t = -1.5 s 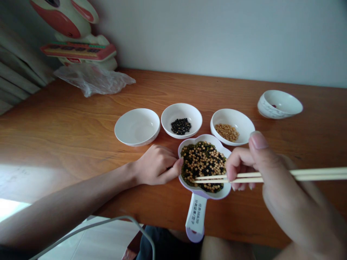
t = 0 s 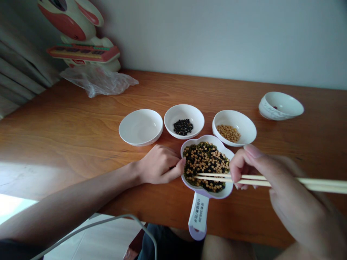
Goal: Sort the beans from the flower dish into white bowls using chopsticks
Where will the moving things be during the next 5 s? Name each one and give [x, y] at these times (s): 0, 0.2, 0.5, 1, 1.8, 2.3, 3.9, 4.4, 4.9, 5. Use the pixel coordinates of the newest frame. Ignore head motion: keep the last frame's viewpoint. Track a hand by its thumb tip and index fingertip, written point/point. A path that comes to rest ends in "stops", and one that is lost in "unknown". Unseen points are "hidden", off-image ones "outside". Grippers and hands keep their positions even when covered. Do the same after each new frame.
pair of wooden chopsticks: [270, 181] [272, 182] [275, 186] [270, 184] [269, 176] [268, 177] hidden hidden [273, 177] [273, 176]
right hand: [247, 147]/[239, 186] [254, 153]/[242, 183] [264, 144]/[249, 190] [242, 139]/[235, 186] [253, 141]/[234, 177] [241, 139]/[230, 181] unknown

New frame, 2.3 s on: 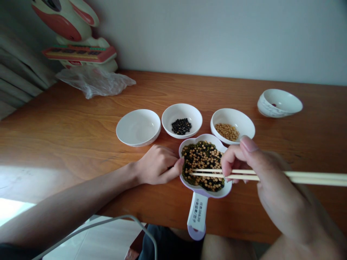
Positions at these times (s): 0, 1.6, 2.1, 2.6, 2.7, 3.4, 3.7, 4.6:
pair of wooden chopsticks: [266, 176] hidden hidden [270, 175] [270, 175] [268, 174] [269, 173] [297, 161]

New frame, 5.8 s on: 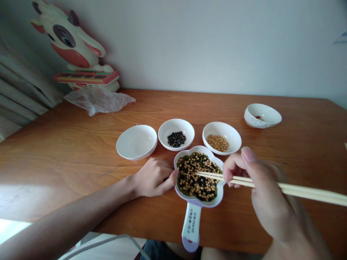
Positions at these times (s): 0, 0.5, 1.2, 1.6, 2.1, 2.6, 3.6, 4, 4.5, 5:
pair of wooden chopsticks: [268, 186] [264, 183] [267, 184] [262, 184] [262, 183] [261, 184] [261, 182] [260, 182] [264, 183] [274, 164]
right hand: [246, 152]/[232, 185] [239, 152]/[227, 183] [262, 150]/[240, 184] [244, 154]/[232, 186] [242, 153]/[234, 186] [241, 151]/[230, 184] [241, 153]/[229, 183] [241, 152]/[229, 183] [262, 151]/[238, 181] [335, 142]/[264, 160]

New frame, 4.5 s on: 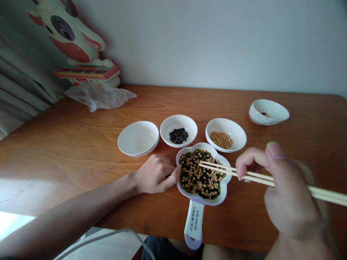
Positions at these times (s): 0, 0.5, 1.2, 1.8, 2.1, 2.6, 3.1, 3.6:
pair of wooden chopsticks: [274, 182] [285, 162] [269, 175] [273, 174] [269, 175] [268, 174] [270, 174] [257, 167]
right hand: [273, 148]/[245, 179] outside/[273, 158] [251, 145]/[232, 169] [261, 141]/[235, 169] [252, 143]/[231, 169] [251, 143]/[230, 169] [253, 143]/[230, 169] [249, 138]/[227, 168]

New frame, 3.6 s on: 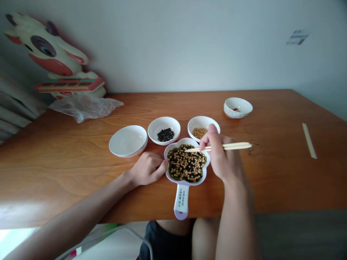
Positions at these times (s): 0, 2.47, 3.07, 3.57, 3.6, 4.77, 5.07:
pair of wooden chopsticks: [219, 147] hidden [213, 150] [212, 145] [214, 145] [225, 145] [220, 146]
left hand: [168, 162]/[156, 174] [166, 161]/[158, 176] [164, 161]/[155, 177] [166, 161]/[158, 176] [166, 161]/[158, 176] [166, 168]/[160, 184] [166, 169]/[161, 185]

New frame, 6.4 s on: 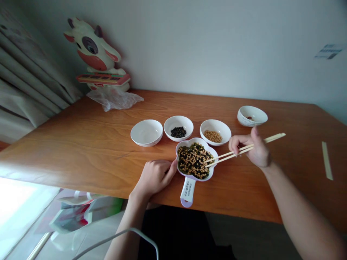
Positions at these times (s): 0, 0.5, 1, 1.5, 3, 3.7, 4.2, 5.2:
pair of wooden chopsticks: [246, 149] [242, 149] [239, 149] [238, 149] [266, 131] [263, 157] [263, 158] [225, 160]
right hand: [255, 127]/[238, 156] [249, 129]/[238, 155] [245, 128]/[236, 154] [247, 128]/[236, 154] [308, 115]/[261, 134] [280, 169]/[247, 155] [279, 166]/[247, 154] [237, 146]/[216, 163]

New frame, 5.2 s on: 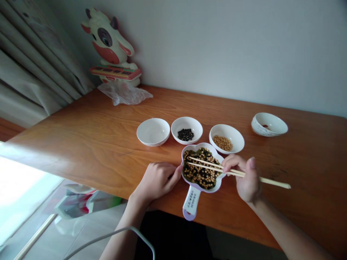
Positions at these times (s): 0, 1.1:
pair of wooden chopsticks: [237, 173] [247, 150]
right hand: [253, 160]/[226, 174] [260, 143]/[250, 148]

